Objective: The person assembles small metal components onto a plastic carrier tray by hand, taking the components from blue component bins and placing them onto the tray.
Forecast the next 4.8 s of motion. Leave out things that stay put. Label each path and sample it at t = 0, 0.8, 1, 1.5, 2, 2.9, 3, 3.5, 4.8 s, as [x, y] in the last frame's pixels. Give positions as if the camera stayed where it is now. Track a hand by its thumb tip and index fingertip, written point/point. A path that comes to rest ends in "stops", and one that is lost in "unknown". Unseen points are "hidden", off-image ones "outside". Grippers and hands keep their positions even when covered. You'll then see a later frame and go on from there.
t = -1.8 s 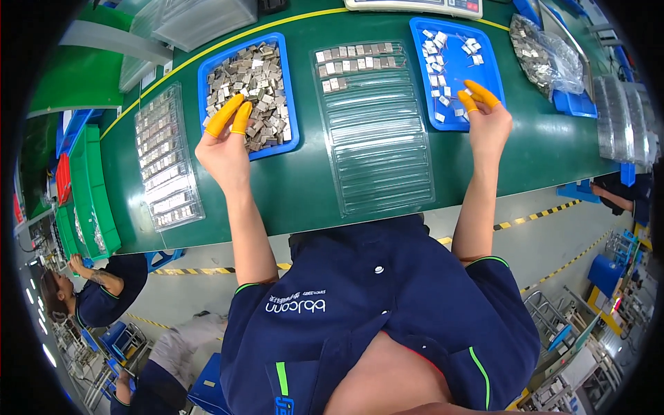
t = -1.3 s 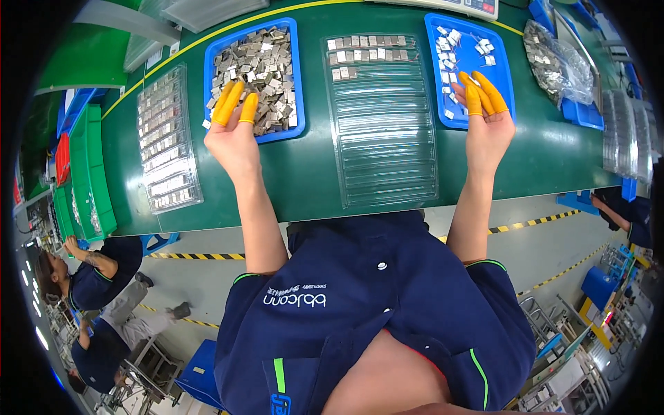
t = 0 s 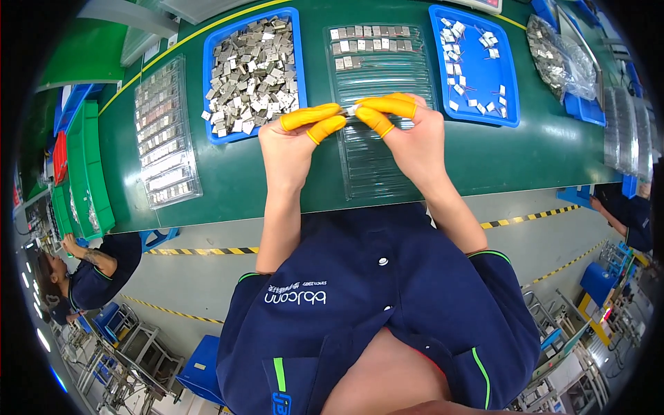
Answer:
small silver metal shell: [343, 111] [364, 112] [366, 95] [370, 60] stops
small silver metal shell: hidden hidden hidden hidden hidden [349, 84] [358, 89] [375, 107] [386, 111]
white component with wires: hidden hidden hidden hidden [463, 83] [443, 64] [425, 71] [383, 108] hidden
left hand: [337, 122]/[332, 105] [356, 120]/[356, 105] [364, 102]/[347, 67] [284, 103]/[267, 77] [261, 86]/[257, 76] [340, 90]/[337, 74] [350, 95]/[347, 79] [363, 114]/[362, 97] [377, 127]/[373, 108]
right hand: [366, 115]/[365, 105] [370, 118]/[367, 106] [385, 73]/[387, 62] [401, 60]/[399, 49] [460, 90]/[470, 83] [444, 75]/[448, 62] [427, 81]/[427, 67] [394, 108]/[396, 94] [384, 124]/[384, 116]

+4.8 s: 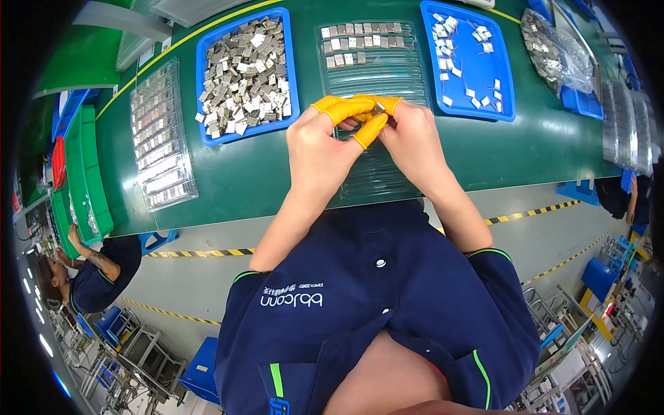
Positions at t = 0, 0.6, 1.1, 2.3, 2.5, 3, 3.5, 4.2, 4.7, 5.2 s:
small silver metal shell: [379, 108] [353, 106] [356, 143] [358, 99] [368, 84] [368, 57] stops
small silver metal shell: hidden hidden hidden hidden hidden hidden hidden hidden [312, 84] [366, 98]
white component with wires: hidden hidden hidden hidden hidden hidden [454, 74] [456, 68] [474, 67] [424, 75]
left hand: [369, 124]/[364, 105] [350, 121]/[346, 103] [357, 153]/[353, 131] [356, 108]/[358, 106] [352, 109]/[359, 114] [291, 116]/[291, 110] [275, 95]/[257, 96] [277, 87]/[265, 80] [311, 93]/[306, 80] [355, 103]/[353, 89]
right hand: [377, 121]/[376, 113] [367, 115]/[364, 100] [369, 146]/[365, 132] [380, 114]/[381, 102] [386, 86]/[385, 77] [419, 57]/[416, 38] [452, 82]/[460, 72] [460, 84]/[465, 72] [476, 77]/[480, 64] [432, 84]/[431, 68]

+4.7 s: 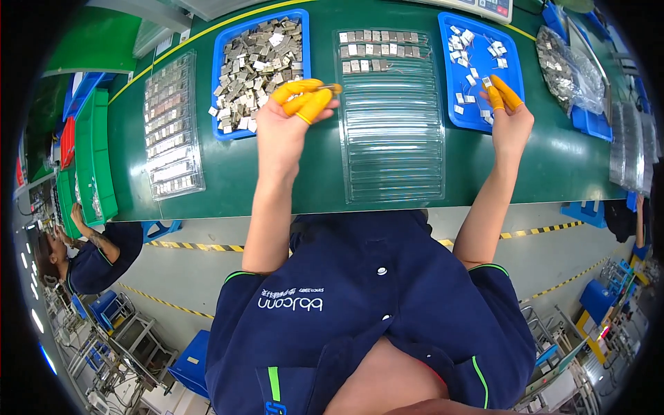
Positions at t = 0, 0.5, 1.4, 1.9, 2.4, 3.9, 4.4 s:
small silver metal shell: [326, 88] [378, 106] [375, 131] [372, 148] [374, 110] [392, 63] [392, 63]
white component with wires: [487, 82] [437, 87] [386, 129] hidden hidden hidden hidden
left hand: [324, 97]/[320, 84] [368, 110]/[366, 96] [361, 138]/[360, 122] [359, 154]/[361, 136] [338, 116]/[338, 111] [286, 135]/[287, 119] [236, 119]/[216, 111]
right hand: [488, 91]/[493, 79] [444, 96]/[443, 81] [395, 138]/[394, 123] [378, 157]/[373, 141] [381, 123]/[381, 105] [412, 75]/[413, 63] [472, 102]/[489, 84]

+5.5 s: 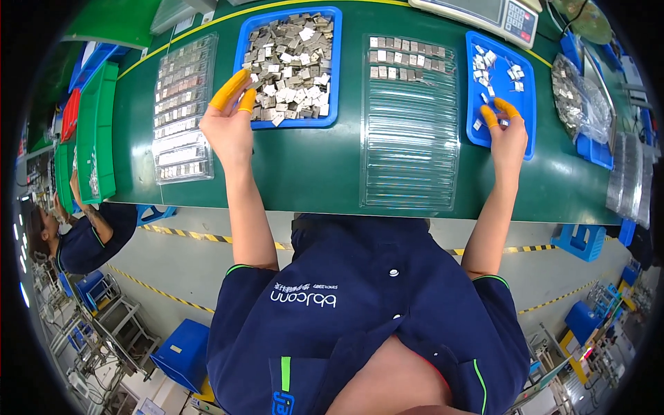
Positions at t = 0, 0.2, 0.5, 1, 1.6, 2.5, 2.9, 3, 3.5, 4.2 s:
small silver metal shell: [252, 80] [245, 89] [234, 105] [346, 96] [387, 117] [408, 148] [433, 82] stops
white component with wires: [503, 122] [495, 116] [499, 116] [472, 108] [400, 125] hidden hidden hidden hidden hidden
small silver metal shell: hidden [248, 150] [248, 150] [248, 150] [248, 150] [248, 150] [248, 150] [248, 150] [248, 150] [263, 146]
left hand: [248, 96]/[236, 75] [207, 106]/[192, 94] [237, 115]/[227, 99] [339, 105]/[340, 86] [377, 126]/[371, 106] [394, 155]/[397, 142] [337, 128]/[329, 107] [302, 135]/[294, 120] [249, 153]/[230, 143] [264, 155]/[257, 145]
right hand: [489, 113]/[500, 107] [490, 118]/[499, 110] [494, 120]/[501, 111] [475, 116]/[476, 100] [412, 130]/[414, 113] [407, 156]/[405, 143] [440, 90]/[446, 83] [445, 84]/[450, 77] [504, 95]/[506, 84] [521, 97]/[523, 88]

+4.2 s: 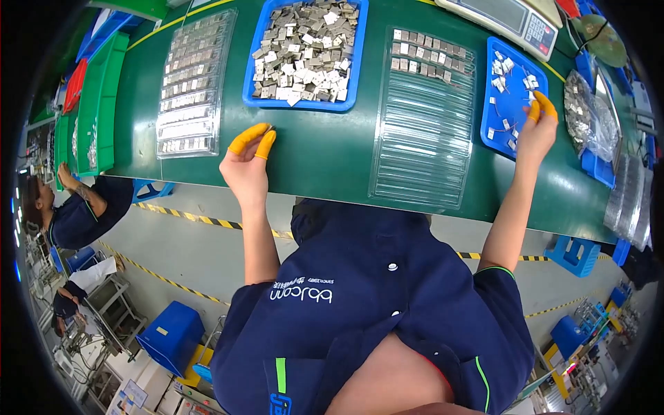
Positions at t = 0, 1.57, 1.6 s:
small silver metal shell: [271, 128] [414, 148] [413, 150]
white component with wires: [531, 95] [416, 151] [415, 154]
left hand: [271, 138]/[263, 128] [397, 154]/[401, 135] [397, 155]/[401, 136]
right hand: [530, 104]/[533, 95] [415, 158]/[416, 140] [413, 161]/[415, 144]

